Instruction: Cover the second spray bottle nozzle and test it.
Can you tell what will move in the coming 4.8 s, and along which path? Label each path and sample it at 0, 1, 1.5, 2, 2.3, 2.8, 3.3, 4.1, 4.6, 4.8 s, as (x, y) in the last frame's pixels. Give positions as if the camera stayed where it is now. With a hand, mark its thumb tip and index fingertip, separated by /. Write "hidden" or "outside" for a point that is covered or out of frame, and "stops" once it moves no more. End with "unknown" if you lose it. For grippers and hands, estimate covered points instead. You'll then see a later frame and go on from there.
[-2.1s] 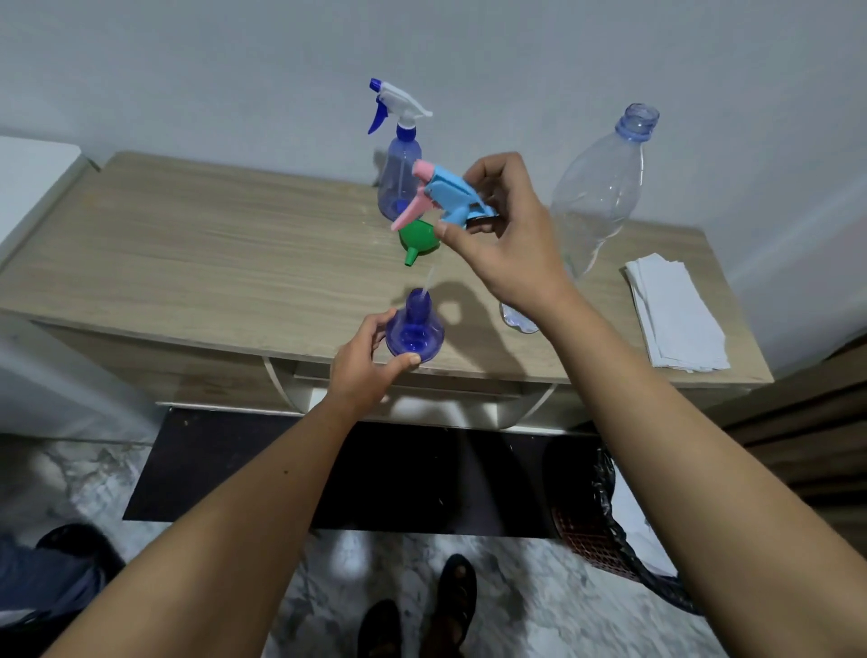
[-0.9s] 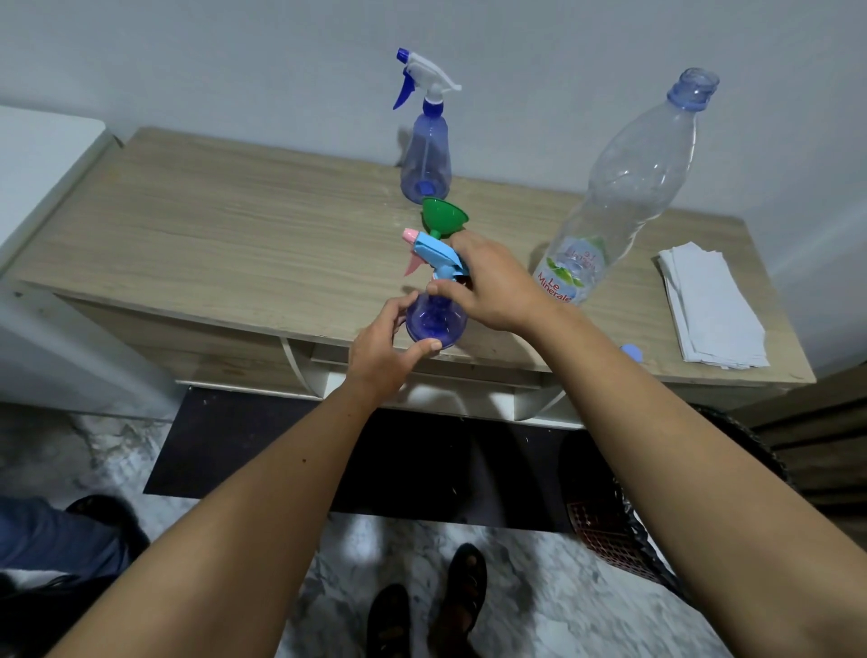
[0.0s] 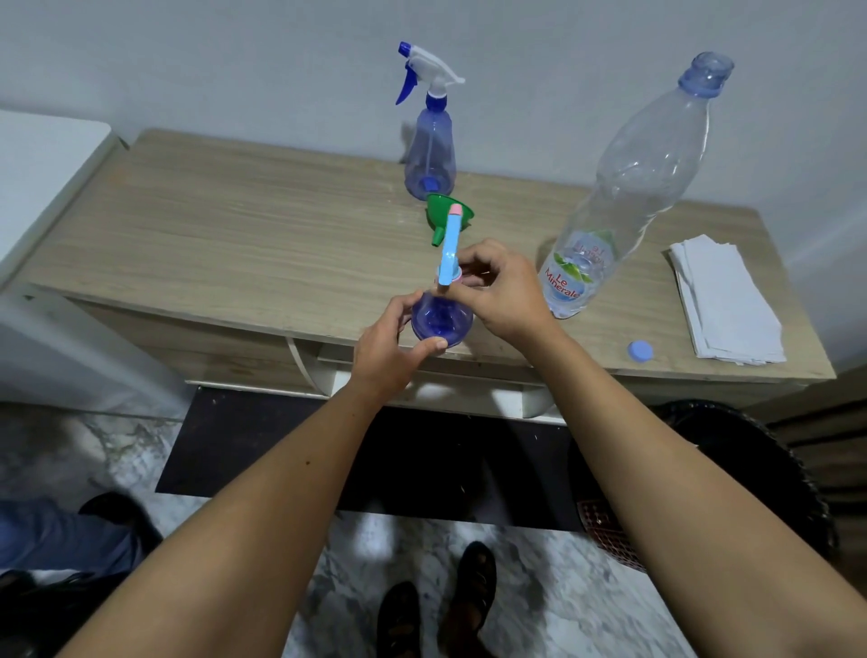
light blue and pink spray nozzle: (450, 247) (451, 251) (458, 255) (454, 252) (455, 252) (458, 253) (461, 254) (405, 245) (382, 264) (384, 272)
round purple spray bottle: (442, 316) (441, 316) (443, 317) (442, 319) (442, 319) (441, 320) (438, 318) (412, 342) (404, 357) (407, 361)
left hand: (446, 343)/(422, 296) (446, 344)/(424, 298) (448, 343)/(423, 299) (448, 343)/(422, 297) (449, 343)/(423, 299) (452, 347)/(422, 294) (367, 286)/(348, 255) (336, 271)/(309, 238) stops
right hand: (441, 295)/(450, 273) (446, 294)/(456, 270) (442, 297)/(478, 275) (445, 294)/(452, 265) (451, 296)/(454, 274) (448, 299)/(460, 269) (443, 292)/(481, 256) (395, 270)/(399, 261) (374, 280)/(380, 289) (375, 282)/(378, 298)

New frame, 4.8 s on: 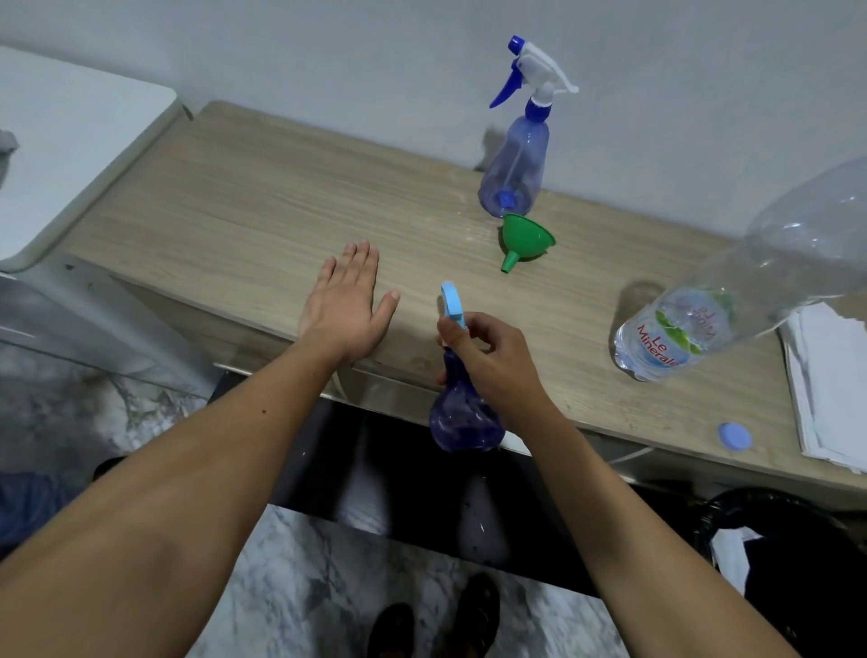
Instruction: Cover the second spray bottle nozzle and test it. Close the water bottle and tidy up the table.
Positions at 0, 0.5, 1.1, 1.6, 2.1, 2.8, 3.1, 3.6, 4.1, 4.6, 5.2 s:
light blue and pink spray nozzle: (452, 305) (453, 307) (460, 300) (498, 268) (491, 187) (432, 86) (425, 80) (426, 78) (429, 82) stops
round purple spray bottle: (465, 414) (466, 418) (474, 413) (485, 358) (469, 276) (426, 181) (423, 168) stops
left hand: (391, 287)/(369, 246) (391, 288)/(369, 246) (393, 288)/(370, 245) (451, 335)/(433, 294) (489, 307)/(454, 248) (442, 206)/(413, 160) (433, 188)/(411, 153) (439, 192)/(411, 151) (440, 195)/(403, 145) (447, 245)/(413, 204) (723, 327)/(671, 242)
right hand: (442, 317)/(440, 333) (442, 328)/(443, 329) (437, 326)/(455, 312) (488, 305)/(494, 298) (486, 226)/(488, 211) (439, 127)/(447, 112) (432, 119)/(442, 107) (433, 114)/(442, 105) (446, 147)/(461, 128) (513, 244)/(523, 226) (702, 443)/(731, 428)

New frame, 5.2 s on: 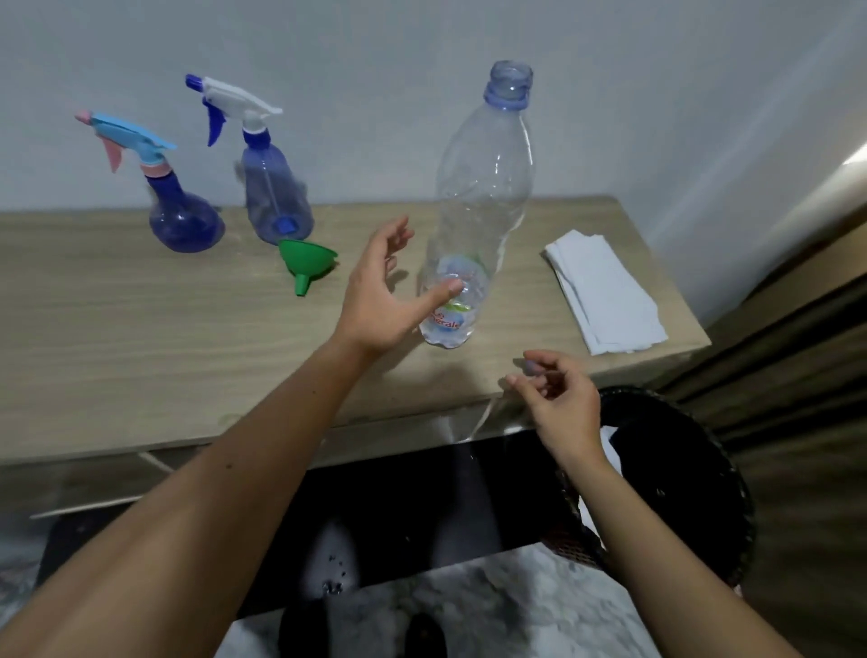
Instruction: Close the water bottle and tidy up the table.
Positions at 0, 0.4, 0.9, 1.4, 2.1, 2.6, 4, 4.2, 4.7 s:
large clear plastic water bottle: (478, 210) (475, 212) (470, 224) (473, 234) (474, 233) (475, 234) (468, 234) (469, 232) (475, 208)
small blue bottle cap: (532, 368) (536, 364) (543, 316) (530, 99) (502, 99) (505, 103) (493, 108) (494, 107) (500, 131)
left hand: (459, 284)/(408, 224) (489, 300)/(439, 239) (482, 299)/(434, 238) (483, 309)/(437, 250) (486, 302)/(446, 242) (483, 304)/(446, 247) (480, 302)/(444, 248) (484, 305)/(445, 244) (489, 306)/(449, 235)
right hand: (510, 381)/(524, 359) (522, 374)/(540, 353) (538, 327)/(549, 303) (541, 108)/(546, 51) (490, 89)/(528, 51) (496, 92)/(501, 64) (472, 101)/(494, 81) (475, 112)/(492, 71) (446, 202)/(500, 115)

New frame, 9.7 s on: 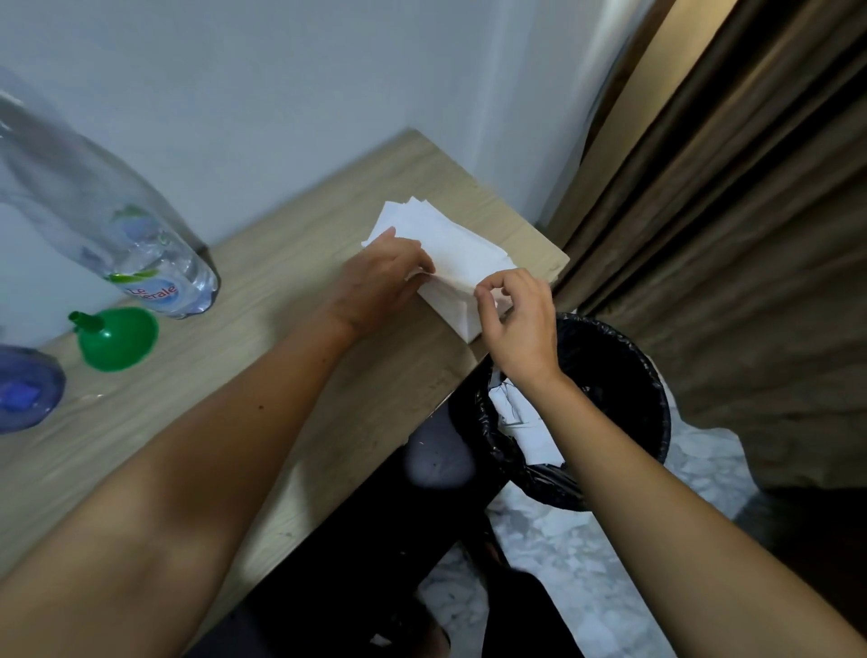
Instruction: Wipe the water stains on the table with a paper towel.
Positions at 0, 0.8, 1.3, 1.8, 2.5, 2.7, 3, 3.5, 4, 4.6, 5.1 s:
white paper towel sheet: (450, 254) (296, 386) (157, 589) (165, 600) (119, 616) (50, 657) outside outside outside (179, 416) (268, 403)
left hand: (420, 267)/(421, 267) (209, 413)/(213, 405) outside outside (117, 647)/(56, 610) outside outside outside outside (178, 441)/(133, 408) (272, 431)/(225, 395)
right hand: (485, 293)/(483, 298) (370, 363)/(365, 368) (248, 549)/(244, 543) (261, 571)/(237, 551) (149, 650)/(128, 572) outside/(54, 611) outside outside (7, 553)/outside (208, 433)/(183, 386) (302, 418)/(276, 374)

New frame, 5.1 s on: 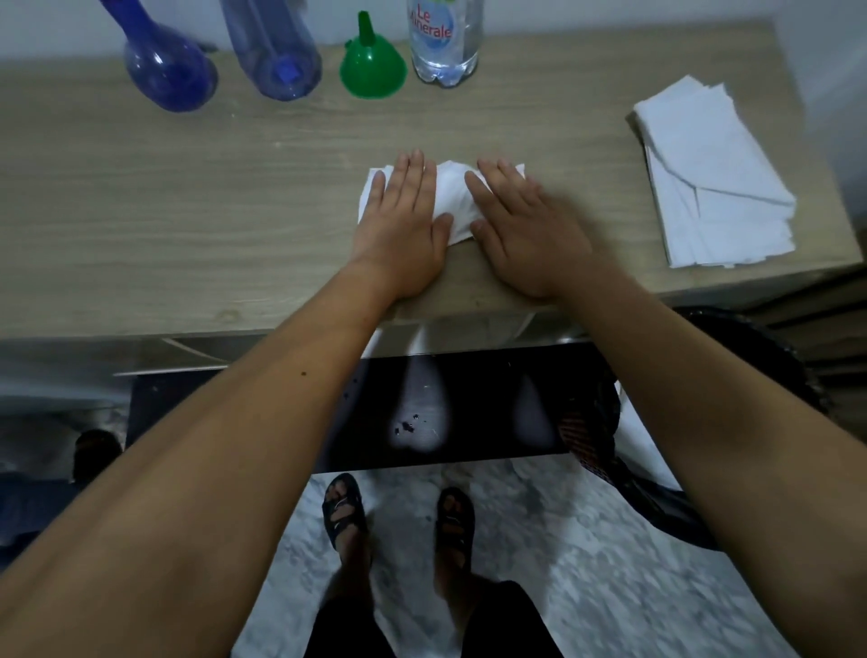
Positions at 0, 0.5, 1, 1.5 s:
white paper towel sheet: (451, 198) (480, 258) (479, 306) (663, 419)
left hand: (444, 217)/(421, 169) (470, 278)/(451, 225) (438, 315)/(459, 295) (617, 408)/(630, 394)
right hand: (476, 223)/(476, 174) (505, 285)/(505, 238) (523, 329)/(513, 308) (695, 450)/(695, 438)

